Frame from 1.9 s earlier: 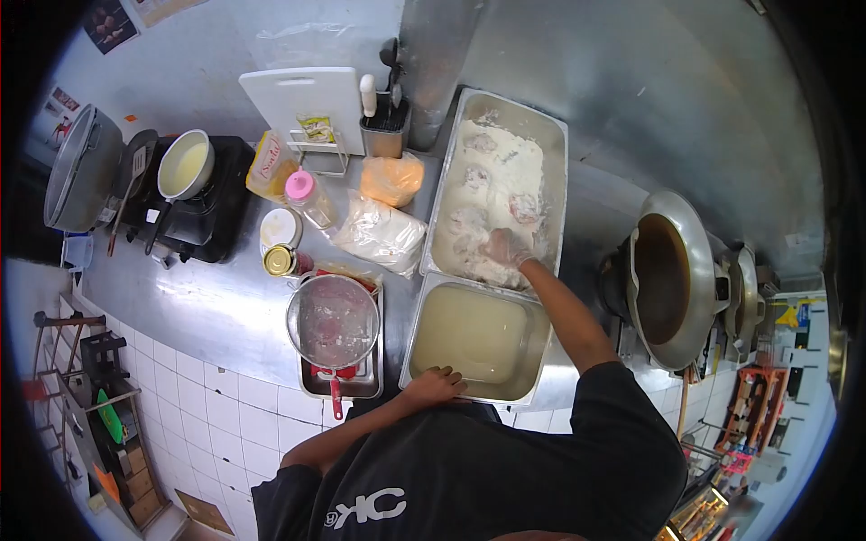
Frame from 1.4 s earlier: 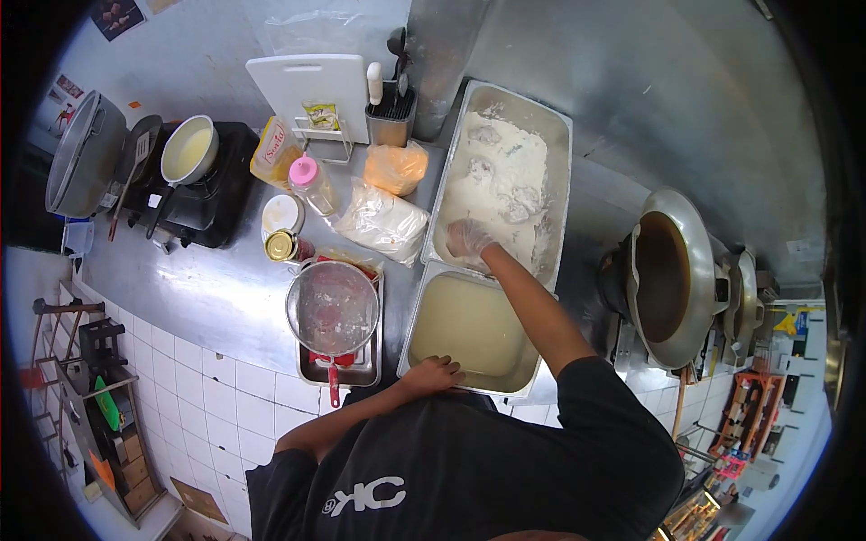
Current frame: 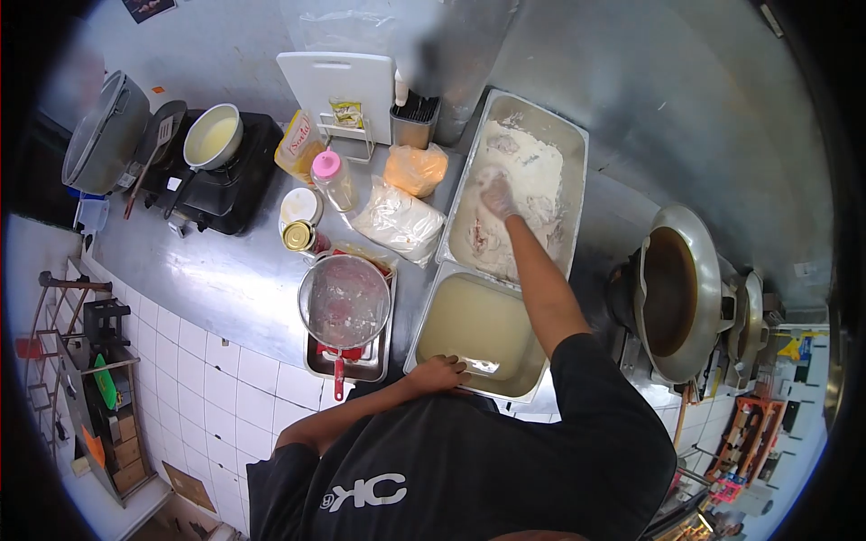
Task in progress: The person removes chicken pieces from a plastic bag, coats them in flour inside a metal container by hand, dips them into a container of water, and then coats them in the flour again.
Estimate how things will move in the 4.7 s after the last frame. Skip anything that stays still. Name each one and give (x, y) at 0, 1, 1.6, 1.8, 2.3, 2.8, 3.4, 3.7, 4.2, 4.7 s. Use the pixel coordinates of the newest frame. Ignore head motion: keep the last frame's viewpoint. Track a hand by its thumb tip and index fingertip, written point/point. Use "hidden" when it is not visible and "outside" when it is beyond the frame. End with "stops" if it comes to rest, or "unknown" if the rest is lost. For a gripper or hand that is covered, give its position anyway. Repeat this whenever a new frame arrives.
flour-coated chicken piece: (483, 237) (479, 241) (483, 239) (482, 241) (497, 247) (496, 247) (496, 247) (496, 247) hidden hidden
right hand: (475, 188)/(480, 185) (469, 254)/(483, 254) (489, 268)/(494, 257) (493, 258)/(497, 242) (503, 271)/(509, 263) (503, 218)/(509, 206) (514, 232)/(520, 227) (474, 197)/(484, 176) (489, 261)/(495, 262) (514, 225)/(522, 213)

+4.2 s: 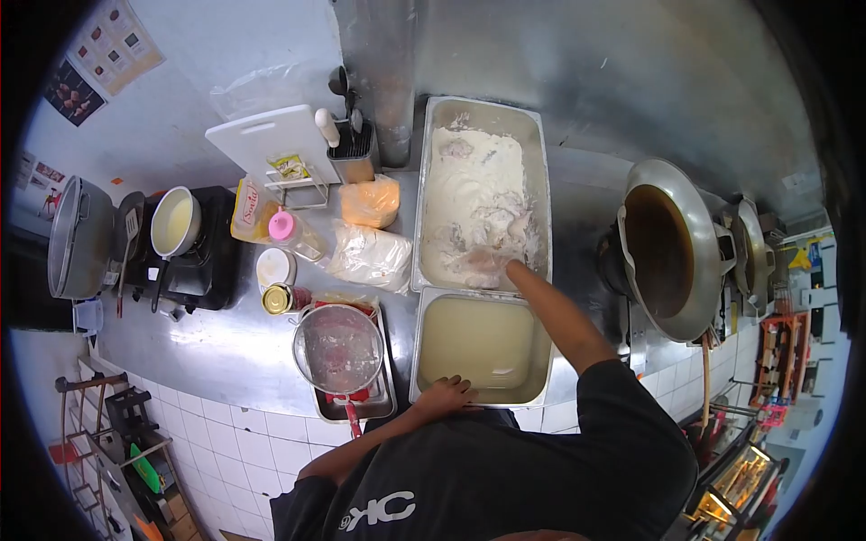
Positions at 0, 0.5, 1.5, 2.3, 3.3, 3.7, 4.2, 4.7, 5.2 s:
right hand: (468, 271)/(476, 270) (485, 226)/(491, 212) (464, 253)/(458, 265) (440, 192)/(433, 181) (488, 268)/(496, 261) (492, 219)/(473, 232) (445, 250)/(451, 254) (484, 224)/(472, 235) (432, 239)/(436, 248)

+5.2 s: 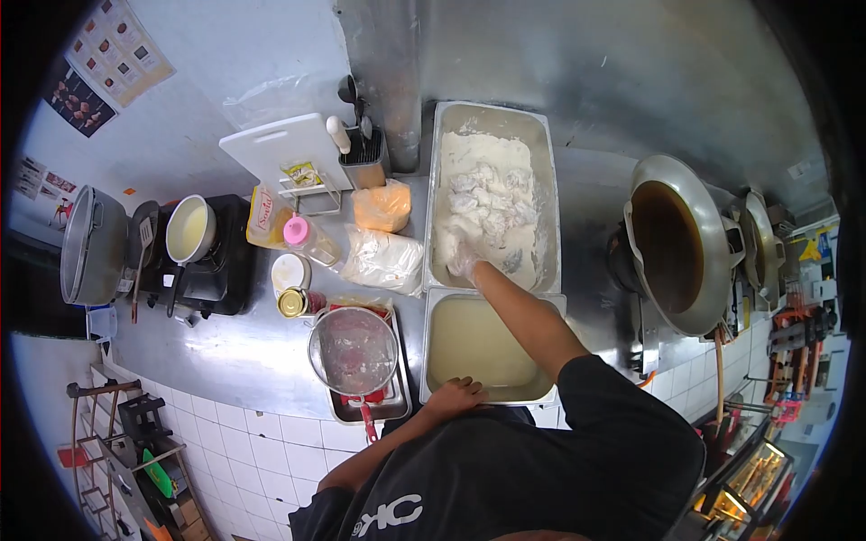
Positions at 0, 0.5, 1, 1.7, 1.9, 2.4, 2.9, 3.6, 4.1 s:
right hand: (443, 242)/(448, 250) (470, 224)/(474, 212) (486, 229)/(494, 230) (486, 247)/(492, 241) (508, 225)/(514, 217) (500, 248)/(505, 247) (480, 273)/(480, 275) (494, 179)/(503, 174) (469, 251)/(478, 248)

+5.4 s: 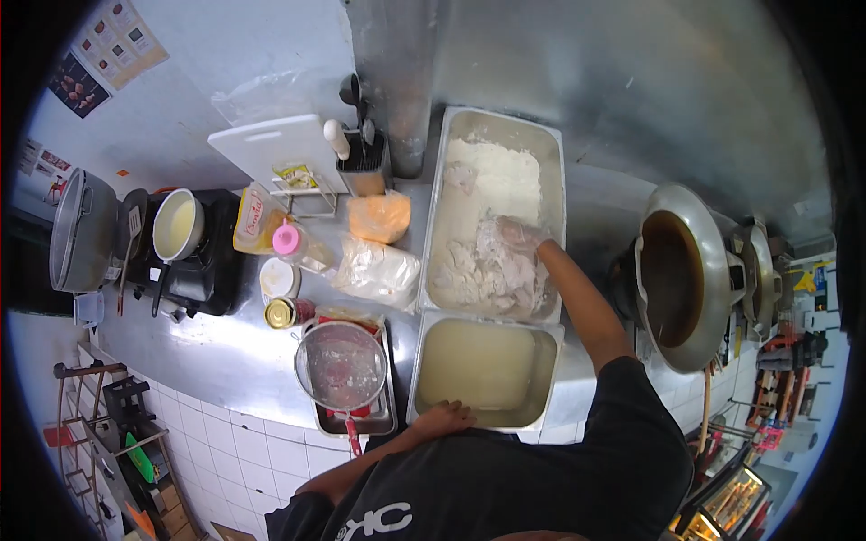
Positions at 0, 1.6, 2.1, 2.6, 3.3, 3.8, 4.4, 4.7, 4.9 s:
right hand: (495, 228)/(499, 233) (479, 273)/(483, 271) (504, 290)/(506, 282) (503, 245)/(498, 243) (498, 227)/(474, 225) (444, 269)/(436, 275) (478, 199)/(480, 191) (463, 205)/(475, 203) (474, 232)/(480, 228)

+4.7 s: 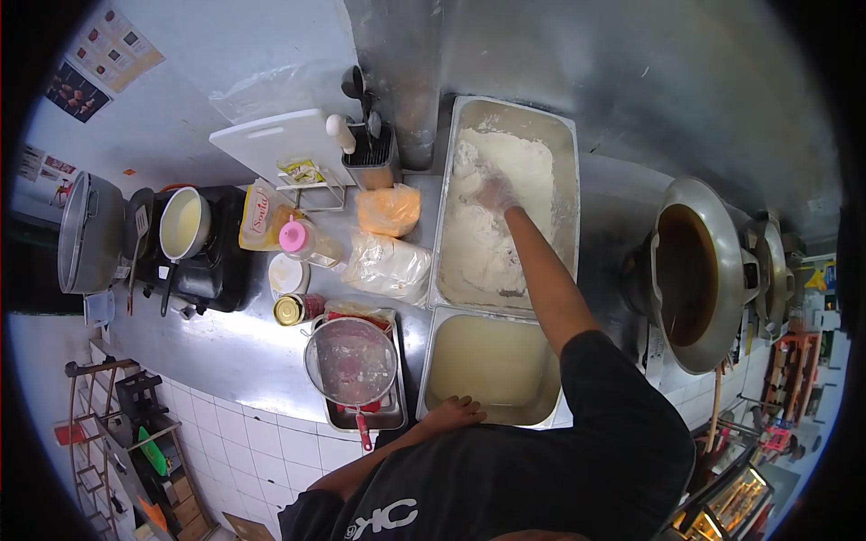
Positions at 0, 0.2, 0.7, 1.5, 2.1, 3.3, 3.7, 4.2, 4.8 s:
left hand: (472, 423)/(481, 415) (470, 422)/(480, 415) (482, 432)/(476, 421) (485, 434)/(478, 419) (484, 433)/(476, 419) (487, 440)/(472, 428) (489, 437)/(474, 426) (488, 436)/(474, 423) (484, 429)/(478, 421)
right hand: (474, 197)/(487, 195) (485, 225)/(492, 221) (485, 199)/(489, 193) (509, 257)/(504, 244) (497, 208)/(497, 196) (521, 269)/(518, 254) (522, 260)/(519, 245) (484, 279)/(488, 259) (489, 235)/(484, 223)

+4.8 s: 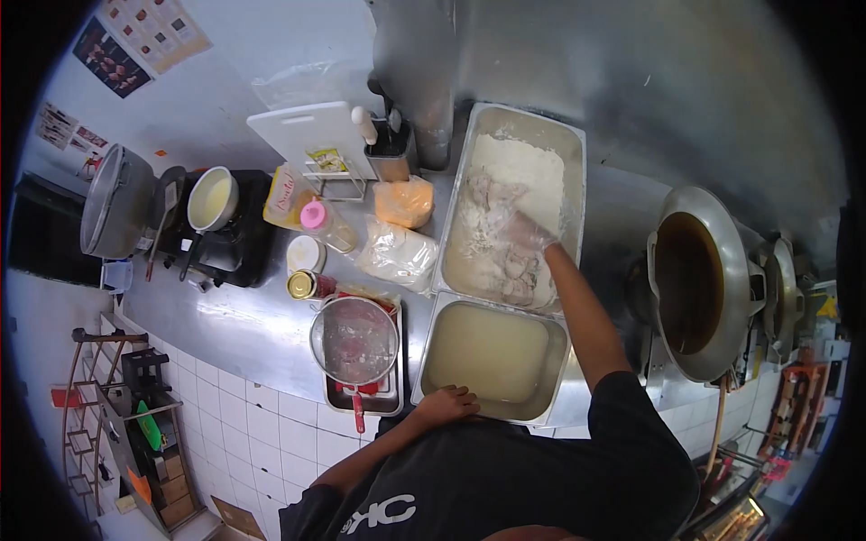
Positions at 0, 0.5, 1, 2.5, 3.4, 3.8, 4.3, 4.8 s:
right hand: (497, 232)/(492, 221) (547, 244)/(546, 237) (548, 240)/(550, 236) (517, 200)/(522, 194) (474, 208)/(486, 210) (482, 189)/(489, 193) (535, 168)/(537, 165) (533, 172)/(537, 166)

